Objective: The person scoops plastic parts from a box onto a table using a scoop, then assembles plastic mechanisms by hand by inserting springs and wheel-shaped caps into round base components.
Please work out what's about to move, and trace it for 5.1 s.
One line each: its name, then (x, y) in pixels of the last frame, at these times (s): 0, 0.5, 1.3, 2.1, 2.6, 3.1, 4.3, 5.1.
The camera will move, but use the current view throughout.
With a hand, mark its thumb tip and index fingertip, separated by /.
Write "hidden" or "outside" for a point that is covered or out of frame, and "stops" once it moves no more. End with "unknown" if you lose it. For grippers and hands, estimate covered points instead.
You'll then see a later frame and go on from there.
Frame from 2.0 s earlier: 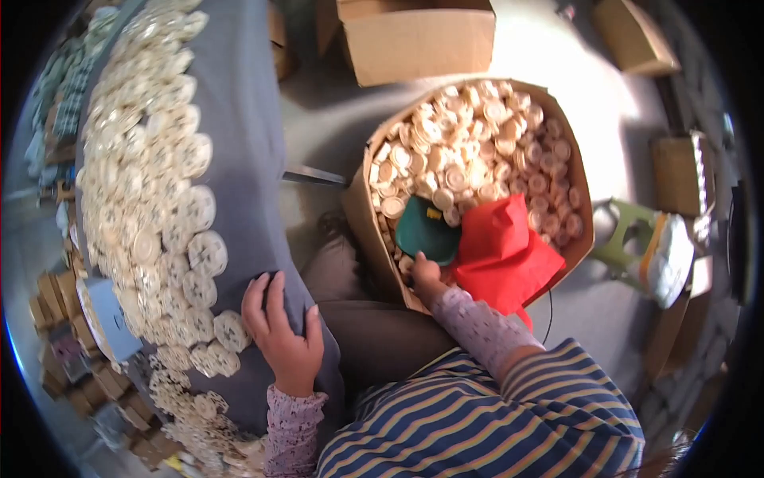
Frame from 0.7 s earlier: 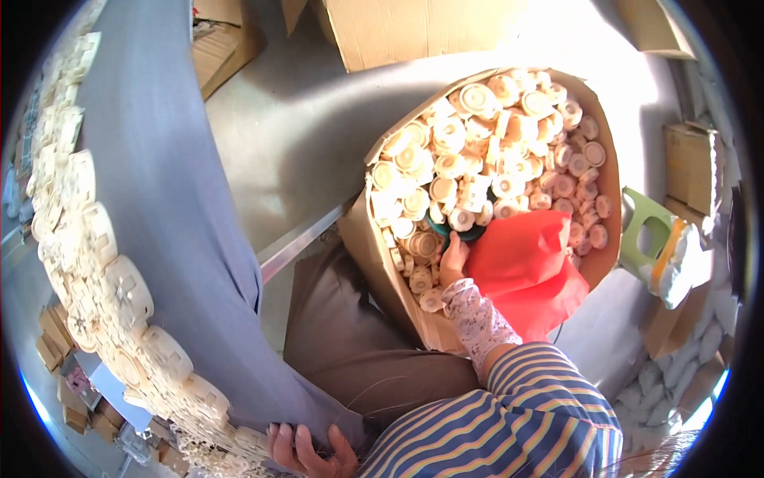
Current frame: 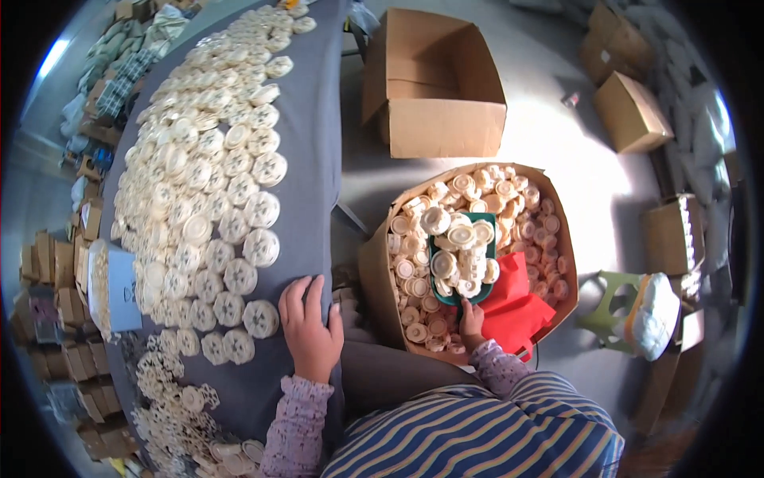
green plastic scoop: (463, 261) (481, 267) outside outside (459, 151) (438, 244) stops
scoopful of round cream plastic bases: (461, 252) (470, 265) outside outside outside outside hidden hidden
round cream plastic base: hidden hidden hidden hidden (187, 456) (187, 456) (193, 391) (250, 426)
left hand: (333, 308)/(320, 280) (433, 275)/(385, 233) outside outside outside outside (241, 458)/(228, 463) (275, 445)/(259, 442)
right hand: (464, 296)/(458, 307) (512, 309)/(512, 325) outside outside (490, 124)/(490, 104) (351, 313)/(354, 296) (208, 389)/(190, 375) (241, 422)/(226, 415)

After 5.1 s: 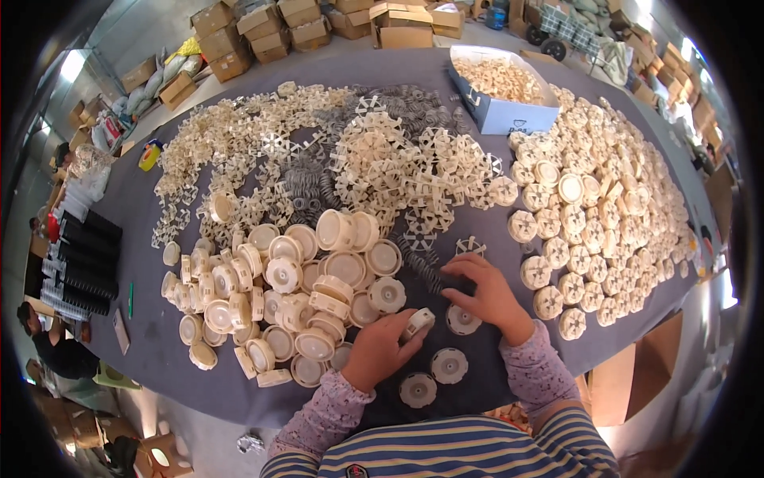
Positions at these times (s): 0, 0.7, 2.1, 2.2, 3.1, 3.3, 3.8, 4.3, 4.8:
tangled bunch of metal springs: hidden hidden (429, 258) (429, 258) (429, 286) (427, 283) (434, 291) (451, 302) (441, 320)
left hand: (422, 337)/(416, 313) (391, 298)/(394, 283) (326, 434)/(326, 428) (319, 438)/(319, 432) (413, 291)/(423, 276) (417, 295)/(421, 277) (415, 303)/(418, 289) (439, 319)/(436, 293) (443, 333)/(450, 309)
right hand: (447, 294)/(449, 271) (451, 415)/(442, 419) (468, 442)/(461, 438) (465, 438)/(458, 433) (443, 298)/(441, 273) (439, 299)/(437, 276) (447, 296)/(438, 281) (452, 311)/(442, 301) (482, 323)/(481, 302)

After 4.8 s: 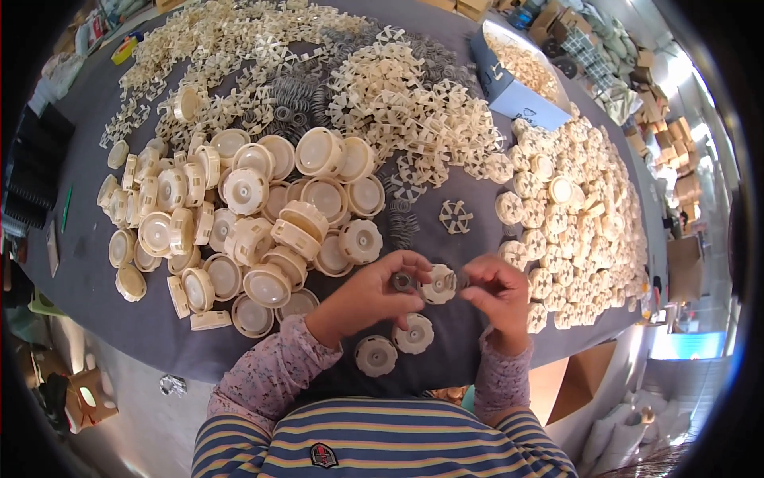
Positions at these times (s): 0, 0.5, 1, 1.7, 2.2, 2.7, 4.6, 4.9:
round cream plastic base: (413, 333) (413, 333) (413, 333) (413, 333) (413, 333) (413, 333) (419, 351) (417, 349)
wheel-shaped plastic cap: (455, 216) (455, 216) (455, 216) (455, 216) (455, 216) (455, 216) (466, 326) (467, 328)
tangled bunch of metal springs: (402, 282) (417, 295) (403, 291) (350, 292) (402, 303) (406, 314) hidden hidden
left hand: (423, 298)/(429, 273) (425, 286)/(430, 284) (410, 285)/(418, 284) (343, 279)/(361, 262) (394, 309)/(407, 281) (396, 306)/(407, 303) (417, 372)/(426, 328) (403, 374)/(424, 329)
right hand: (461, 295)/(466, 273) (441, 316)/(444, 302) (464, 289)/(472, 269) (389, 303)/(386, 279) (403, 317)/(411, 293) (402, 330)/(417, 316) (475, 318)/(480, 304) (456, 345)/(469, 309)

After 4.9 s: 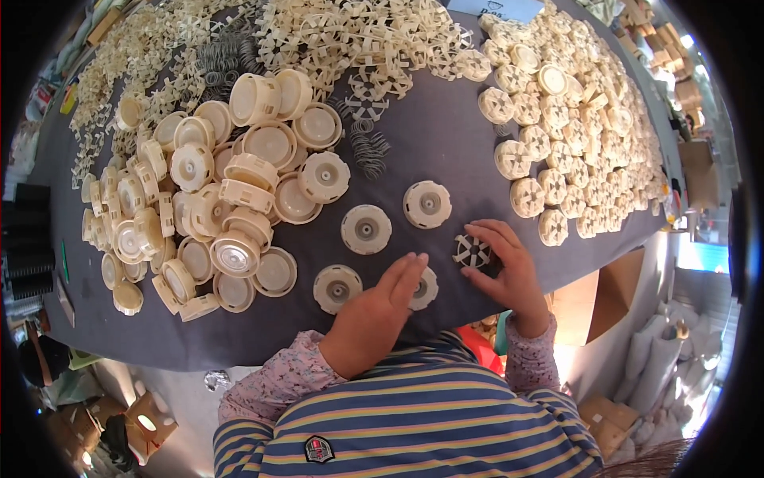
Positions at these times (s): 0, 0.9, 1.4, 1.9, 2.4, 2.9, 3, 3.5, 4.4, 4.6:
round cream plastic base: (426, 204) (426, 204) (426, 204) (426, 204) (426, 204) (454, 246) (453, 254) (453, 263) stops
round cream plastic base: (365, 229) (365, 229) (365, 229) (398, 250) (403, 254) (376, 238) stops
round cream plastic base: (418, 287) (410, 281) (476, 230) hidden hidden hidden hidden hidden hidden hidden
wheel-shaped plastic cap: (472, 251) (408, 280) (473, 229) hidden hidden hidden hidden hidden hidden hidden
wheel-shaped plastic cap: hidden hidden hidden hidden (483, 154) (493, 242) (496, 245) (462, 264) (494, 188) hidden
left hand: (412, 316)/(421, 261) (407, 295)/(397, 251) (420, 300)/(408, 248) (409, 281)/(412, 240) (409, 285)/(412, 242) (454, 277)/(444, 223) (446, 281)/(441, 229) (451, 295)/(448, 235) (445, 273)/(449, 249) (446, 273)/(451, 250)
right hand: (465, 272)/(471, 229) (426, 307)/(411, 260) (481, 253)/(491, 208) (403, 102)/(413, 77) (471, 188)/(487, 140) (494, 266)/(504, 227) (496, 268)/(505, 230) (472, 286)/(473, 243) (511, 197)/(500, 160) (541, 27)/(554, 10)

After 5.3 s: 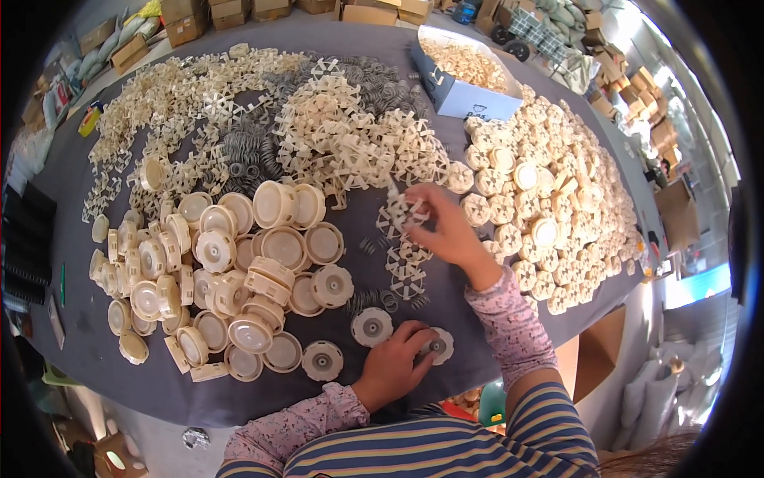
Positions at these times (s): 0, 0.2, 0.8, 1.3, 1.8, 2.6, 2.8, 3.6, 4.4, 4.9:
round cream plastic base: (436, 345) (436, 346) (435, 350) (435, 350) (467, 317) hidden hidden hidden hidden hidden
round cream plastic base: (371, 326) (371, 326) (371, 326) (371, 326) (371, 326) (411, 350) (411, 348) (412, 357) (412, 365) (413, 367)
wheel-shaped plastic cap: (406, 208) (452, 222) (469, 294) (435, 350) (467, 315) hidden hidden hidden hidden hidden
wheel-shaped plastic cap: hidden hidden hidden hidden hidden (395, 275) (400, 262) (450, 314) (440, 361) (414, 366)
left hand: (435, 356)/(436, 338) (436, 359)/(436, 336) (432, 372)/(436, 330) (428, 364)/(428, 331) (416, 370)/(420, 335) (411, 374)/(416, 340) (412, 372)/(414, 336) (409, 379)/(413, 338) (411, 390)/(415, 353) (405, 379)/(410, 346)
right hand: (409, 227)/(415, 196) (468, 209)/(449, 228) (469, 314)/(477, 281) (448, 371)/(446, 336) (476, 333)/(486, 301) (415, 292)/(414, 264) (416, 282)/(416, 265) (455, 335)/(460, 297) (437, 384)/(448, 344) (413, 391)/(424, 355)

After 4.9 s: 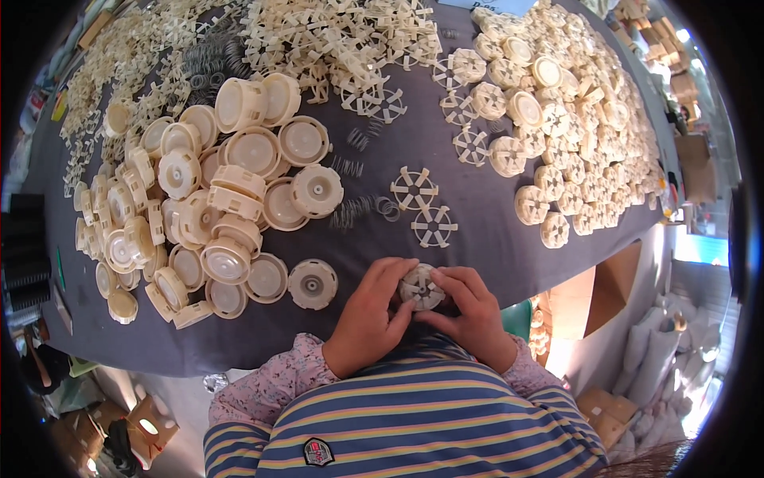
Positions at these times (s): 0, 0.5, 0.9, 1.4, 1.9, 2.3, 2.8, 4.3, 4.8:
round cream plastic base: (421, 288) (550, 154) hidden hidden hidden hidden hidden hidden hidden
round cream plastic base: (313, 284) (315, 283) (366, 282) (391, 281) (392, 283) (389, 286) hidden hidden hidden
round cream plastic base: (265, 277) (265, 277) (265, 277) (265, 277) (265, 277) (265, 277) (271, 275) (381, 276) (377, 276)
wheel-shaped plastic cap: (421, 287) (551, 152) hidden hidden hidden hidden hidden hidden hidden
wheel-shaped plastic cap: (433, 226) (433, 226) (437, 253) (443, 256) (393, 280) (389, 284) hidden hidden hidden
tangled bunch of metal springs: (355, 210) (355, 210) (355, 210) (355, 210) (355, 210) (355, 210) (355, 210) (385, 226) (323, 249)
left hand: (412, 303)/(416, 261) (336, 311)/(319, 274) (373, 308)/(369, 263) (397, 311)/(390, 260) (381, 301)/(375, 258) (380, 300)/(378, 259) (309, 297)/(280, 266) (376, 235)/(375, 215) (317, 259)/(316, 233)
right hand: (421, 316)/(434, 272) (522, 215)/(540, 195) (433, 262)/(435, 250) (449, 283)/(447, 234) (399, 311)/(401, 262) (393, 311)/(397, 265) (436, 194)/(429, 156) (415, 234)/(407, 213) (389, 295)/(388, 284)

